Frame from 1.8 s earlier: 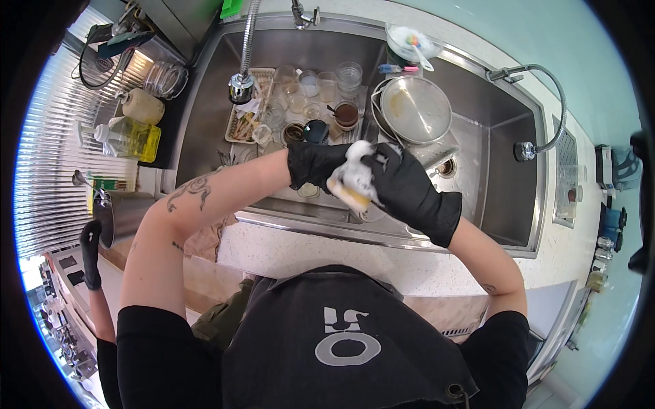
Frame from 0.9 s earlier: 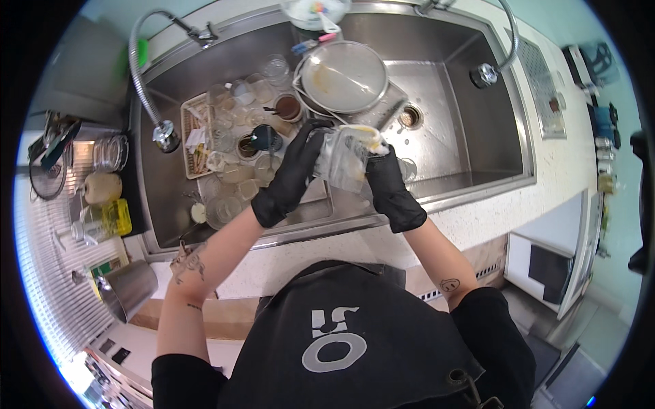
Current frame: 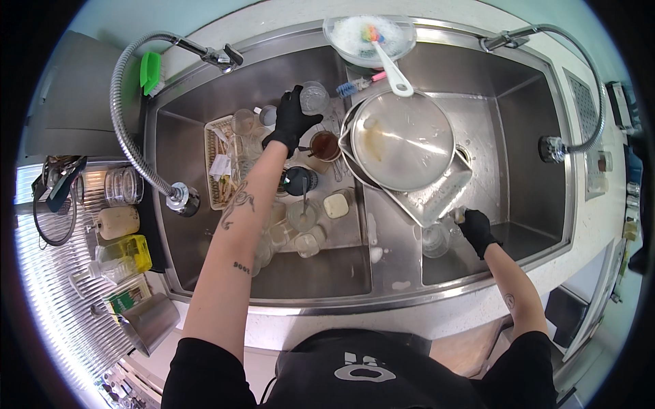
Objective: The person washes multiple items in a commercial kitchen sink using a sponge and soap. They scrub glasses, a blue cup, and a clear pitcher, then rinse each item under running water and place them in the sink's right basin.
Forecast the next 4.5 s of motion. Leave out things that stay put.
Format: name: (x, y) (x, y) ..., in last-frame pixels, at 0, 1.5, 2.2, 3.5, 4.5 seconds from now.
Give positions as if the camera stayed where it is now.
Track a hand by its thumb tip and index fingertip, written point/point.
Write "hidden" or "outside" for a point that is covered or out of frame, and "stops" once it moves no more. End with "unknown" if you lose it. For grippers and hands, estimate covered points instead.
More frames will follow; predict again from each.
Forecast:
yellow and green sponge: (458, 216) (344, 36) (323, 198) (365, 249) (386, 226)
clear ribbed glass: (312, 98) (291, 192) (302, 221) (310, 253) (348, 283)
left hand: (319, 117)/(301, 87) (265, 182)/(296, 167) (277, 206)/(310, 195) (284, 223)/(299, 206) (328, 238)/(344, 225)
right hand: (457, 217)/(464, 219) (359, 38)/(361, 31) (317, 212)/(316, 196) (337, 264)/(345, 229) (374, 236)/(370, 214)

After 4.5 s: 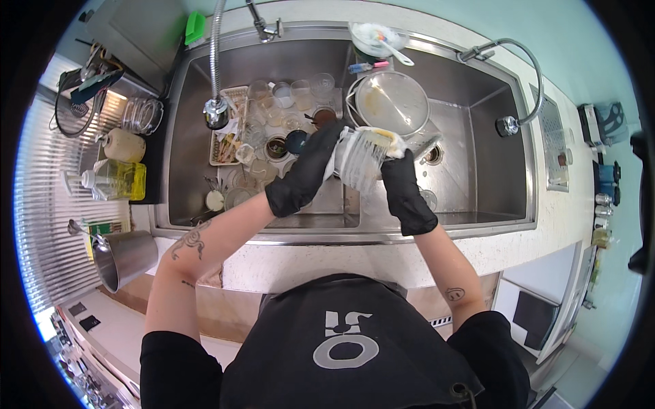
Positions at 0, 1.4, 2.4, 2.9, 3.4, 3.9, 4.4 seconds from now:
yellow and green sponge: (382, 141) (443, 200) (437, 145) (334, 186) (338, 185) (349, 167) (353, 152)
clear ribbed glass: (358, 158) (436, 210) (432, 201) stops
clear ribbed glass: (321, 86) (325, 85) (302, 128) (319, 179) (335, 168) (333, 164) (335, 177)
left hand: (343, 136)/(352, 136) (322, 98)/(321, 72) (278, 115)/(302, 112) (309, 162)/(326, 165) (318, 149)/(332, 154) (320, 143)/(328, 142) (329, 146)/(343, 155)
right hand: (373, 145)/(370, 135) (441, 200)/(446, 202) (447, 163)/(443, 155) (328, 194)/(325, 192) (329, 192)/(329, 176) (334, 179)/(332, 167) (371, 172)/(364, 155)

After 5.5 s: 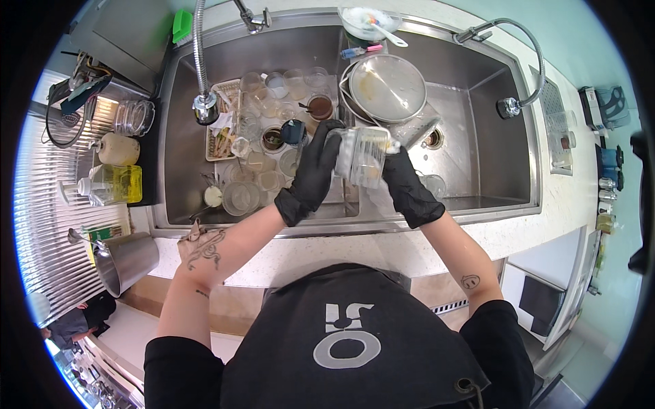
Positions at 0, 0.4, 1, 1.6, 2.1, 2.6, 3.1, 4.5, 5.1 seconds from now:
yellow and green sponge: (381, 148) (391, 159) (475, 178) (450, 182) (480, 174) (412, 116) (321, 181) (333, 136) (328, 164)
clear ribbed glass: (361, 156) (367, 162) (456, 188) (437, 184) stops
clear ribbed glass: (316, 79) (316, 79) (316, 79) (316, 79) (317, 75) (302, 115) (319, 174) (326, 169) (338, 191)
left hand: (335, 137)/(344, 129) (351, 144)/(356, 132) (315, 100)/(314, 91) (315, 92)/(317, 67) (319, 87)/(319, 59) (272, 109)/(290, 100) (301, 156)/(317, 158) (304, 135)/(325, 146) (327, 176)/(339, 165)
right hand: (371, 147)/(365, 136) (375, 156)/(370, 148) (467, 181)/(474, 176) (449, 187)/(446, 179) (479, 175)/(482, 168) (414, 137)/(416, 120) (320, 187)/(314, 177) (341, 165)/(340, 131) (339, 165)/(330, 145)

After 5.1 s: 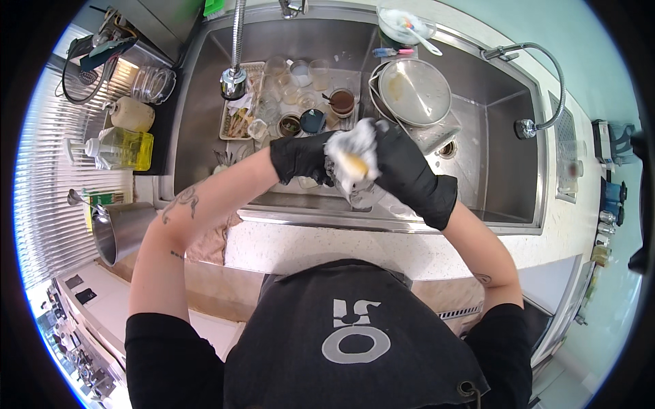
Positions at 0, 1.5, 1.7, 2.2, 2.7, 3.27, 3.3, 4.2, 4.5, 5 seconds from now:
yellow and green sponge: (353, 156) (473, 196) (468, 195) (476, 198) (505, 139) (363, 141) (354, 138) (333, 115) (326, 135) (338, 124)
clear ribbed glass: (358, 184) (456, 203) stops
long metal spoon: (327, 98) (327, 98) (327, 98) hidden hidden (321, 97) (319, 100) (329, 145) (330, 155) (319, 111)
left hand: (350, 168)/(363, 159) (332, 164)/(336, 138) (338, 165)/(341, 134) (337, 110)/(330, 94) (335, 107)/(328, 95) (304, 116)/(308, 124) (305, 122)/(309, 129) (318, 132)/(327, 131) (321, 109)/(328, 112) (316, 110)/(325, 107)
right hand: (364, 159)/(358, 138) (469, 197)/(473, 195) (465, 194)/(468, 194) (469, 198)/(473, 194) (504, 138)/(510, 133) (380, 150)/(371, 152) (374, 141)/(364, 143) (336, 109)/(333, 105) (321, 128)/(316, 128) (340, 118)/(337, 111)

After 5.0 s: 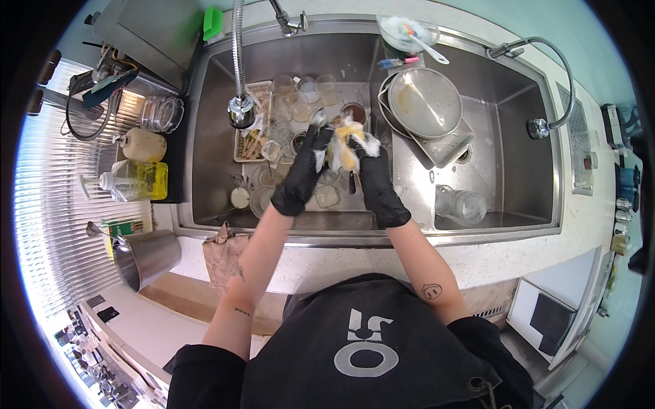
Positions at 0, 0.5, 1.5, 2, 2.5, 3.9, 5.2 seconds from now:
yellow and green sponge: (350, 144) (347, 138) (340, 139) (314, 181) (308, 36) (355, 178) (363, 178)
long metal spoon: (330, 133) (345, 164) (346, 129) (293, 152) (266, 165) (260, 153) (94, 281)
left hand: (327, 133)/(336, 128) (347, 162)/(355, 163) (341, 165)/(350, 166) (287, 148)/(295, 140) (255, 150)/(266, 146) (252, 138)/(261, 132) (87, 294)/(81, 280)
right hand: (351, 138)/(347, 131) (351, 134)/(349, 126) (343, 134)/(342, 128) (314, 179)/(313, 179) (307, 33)/(309, 26) (355, 182)/(358, 160) (369, 180)/(369, 162)

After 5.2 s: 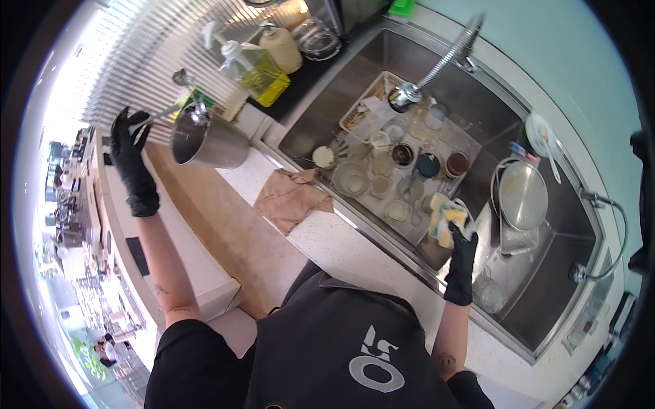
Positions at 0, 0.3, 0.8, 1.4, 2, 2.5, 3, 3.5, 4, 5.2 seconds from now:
yellow and green sponge: (448, 219) (449, 223) (453, 230) (453, 221) (453, 229) (459, 234) (473, 226) (445, 219) (445, 218) (446, 232)
long metal spoon: (157, 117) (203, 106) (203, 106) hidden hidden hidden hidden hidden hidden hidden
blue ribbed cup: (428, 166) (428, 166) (428, 166) (428, 166) (428, 166) (426, 166) (435, 171) (444, 186) (420, 199) (443, 220)
flexible chrome spray faucet: (442, 63) (442, 63) (442, 62) (470, 76) stops
left hand: (131, 122)/(135, 106) (170, 121)/(167, 111) (434, 76)/(430, 69) (476, 88)/(478, 91) (430, 190)/(429, 180) (424, 176)/(421, 177) (416, 159)/(418, 164) (413, 182)/(422, 184) (411, 168)/(415, 181) (449, 185)/(443, 197)
right hand: (453, 224)/(459, 210) (451, 226)/(459, 208) (454, 231)/(463, 216) (451, 221)/(460, 208) (452, 229)/(462, 216) (457, 234)/(466, 221) (481, 236)/(481, 224) (461, 208)/(451, 196) (440, 222)/(445, 207) (432, 236)/(432, 217)

